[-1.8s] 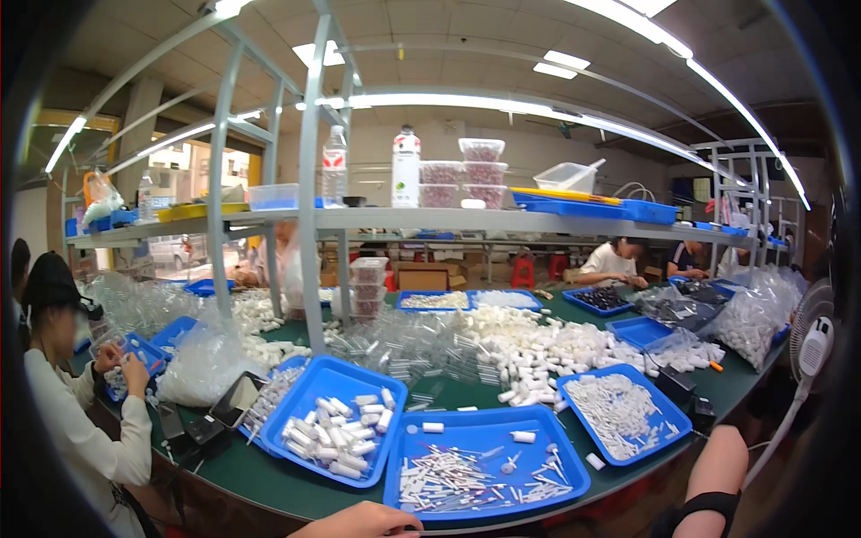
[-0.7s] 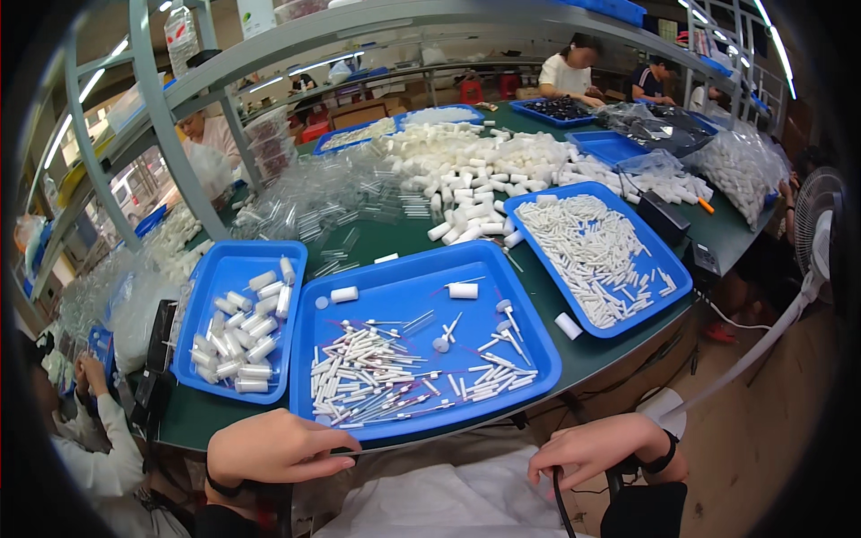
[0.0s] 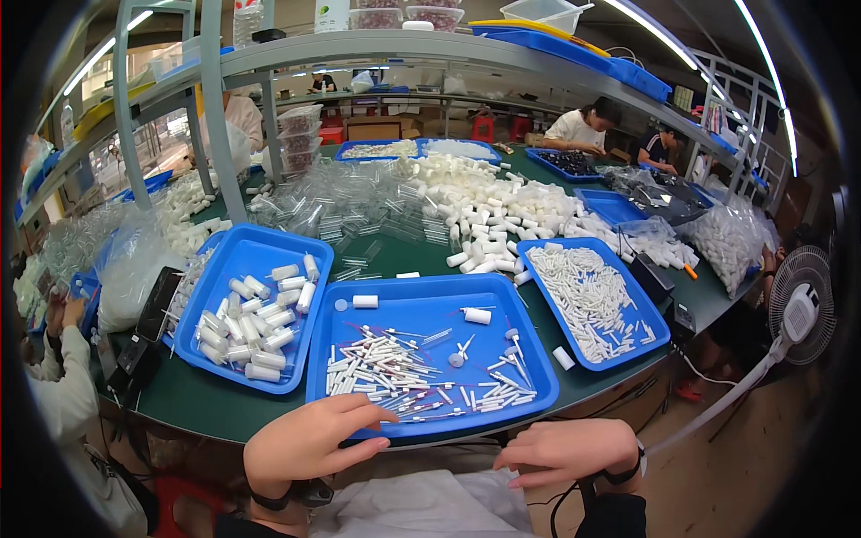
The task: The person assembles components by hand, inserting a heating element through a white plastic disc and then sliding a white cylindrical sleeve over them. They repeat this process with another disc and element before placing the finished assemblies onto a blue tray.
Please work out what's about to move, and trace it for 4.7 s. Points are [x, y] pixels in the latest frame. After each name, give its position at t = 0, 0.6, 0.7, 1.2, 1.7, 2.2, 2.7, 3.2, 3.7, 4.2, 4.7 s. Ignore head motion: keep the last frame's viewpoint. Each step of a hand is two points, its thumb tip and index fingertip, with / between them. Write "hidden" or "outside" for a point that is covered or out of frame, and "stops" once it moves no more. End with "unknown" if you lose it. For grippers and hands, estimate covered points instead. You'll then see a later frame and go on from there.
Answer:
small white cylindrical sleeve: hidden [482, 374] [480, 375] [475, 385] [429, 377] [396, 384] [390, 374] [390, 372] [365, 358] [379, 362] [370, 365]
left hand: [386, 450]/[393, 427] [370, 407]/[373, 396] [375, 402]/[376, 390] [384, 401]/[383, 393] [394, 401]/[393, 384] [393, 376]/[388, 375] [387, 374]/[384, 375] [387, 374]/[384, 367] [367, 365]/[367, 348] [384, 372]/[374, 355] [370, 374]/[370, 359]
right hand: [513, 485]/[506, 467] [485, 385]/[485, 375] [489, 381]/[487, 371] [485, 385]/[487, 378] [434, 381]/[437, 381] [418, 384]/[409, 384] [477, 359]/[463, 343] [464, 364]/[450, 359] [470, 348]/[463, 343] [415, 362]/[418, 353] [421, 364]/[430, 361]

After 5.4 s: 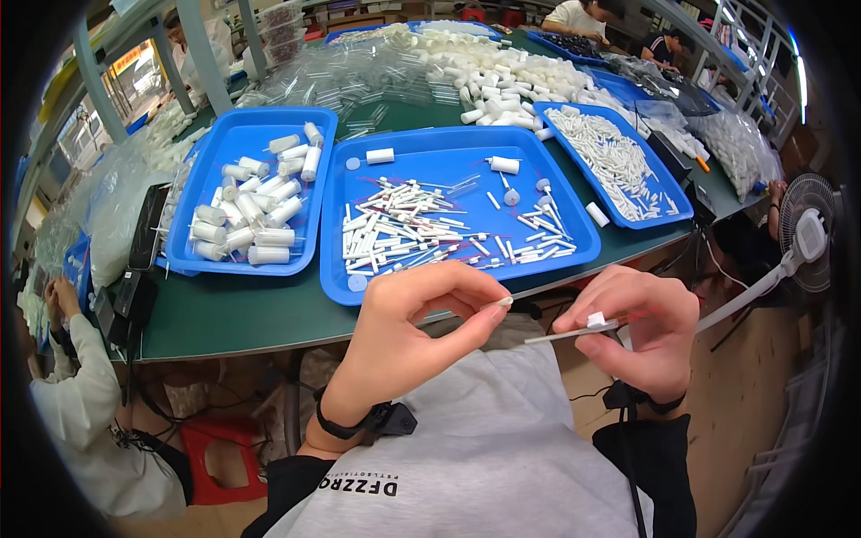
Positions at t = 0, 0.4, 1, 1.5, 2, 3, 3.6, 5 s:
small white cylindrical sleeve: [504, 303] [516, 321] [518, 313] [542, 334] [549, 324] [476, 229] hidden hidden
heating element with red wire: [581, 331] [585, 311] [590, 312] [567, 328] [566, 322] [492, 220] hidden hidden
left hand: [495, 313]/[496, 293] [505, 331]/[515, 315] [511, 322]/[517, 307] [529, 343]/[537, 326] [524, 333]/[526, 320] [415, 264]/[395, 234] [99, 166]/[82, 168] unknown
right hand: [579, 343]/[585, 315] [576, 324]/[588, 300] [583, 323]/[590, 304] [562, 342]/[557, 321] [556, 334]/[554, 315] [532, 225]/[532, 215] [535, 198]/[518, 177] [558, 266]/[527, 240]

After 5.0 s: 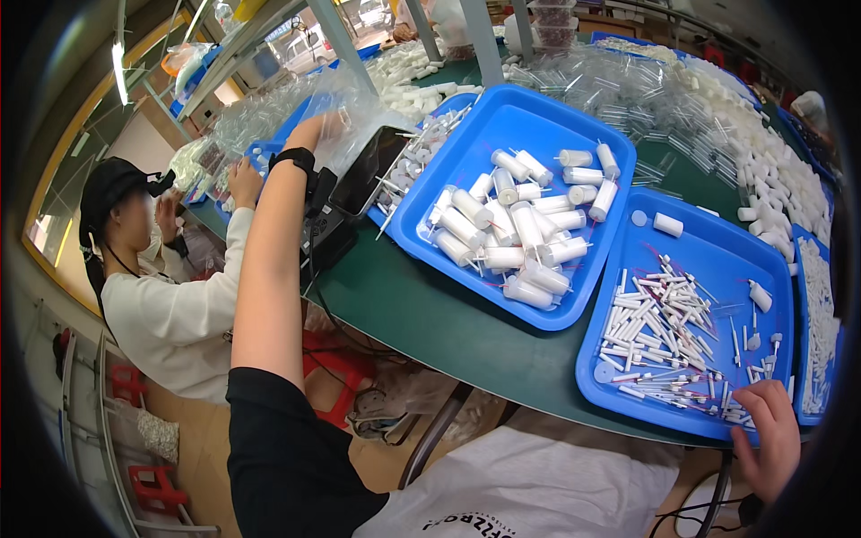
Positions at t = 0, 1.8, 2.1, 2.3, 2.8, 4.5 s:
clear plastic bag of discs: hidden hidden hidden [354, 124] [352, 130] [336, 141]
right hand: [744, 432]/[744, 398] [752, 415]/[752, 371] [751, 416]/[751, 374] [752, 420]/[754, 379] [749, 420]/[753, 384] unknown

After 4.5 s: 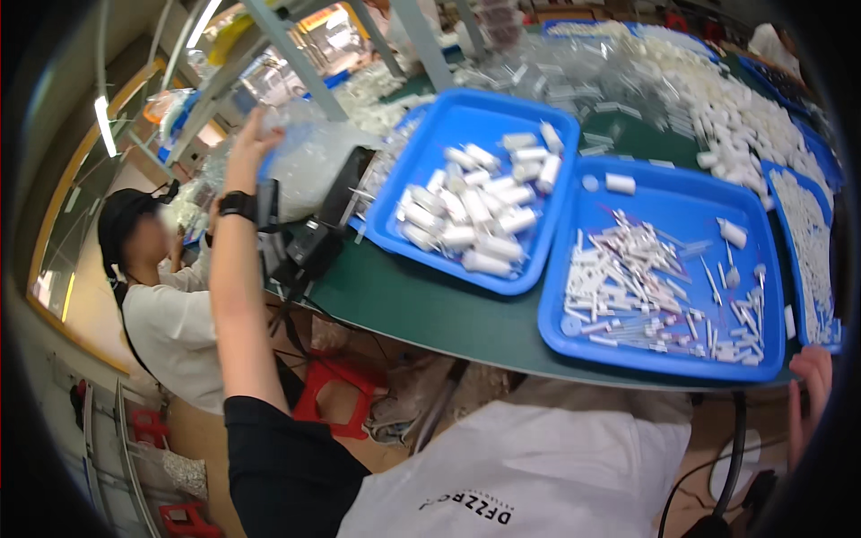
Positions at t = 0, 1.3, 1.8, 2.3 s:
handful of white plastic discs: [264, 132] [615, 280] stops
left hand: [276, 142]/[269, 116] [626, 265]/[641, 249] [580, 335]/[632, 312] [277, 87]/[285, 88]
right hand: [797, 397]/[800, 377] [756, 412]/[765, 386] [759, 399]/[762, 381] [769, 388]/[768, 378]

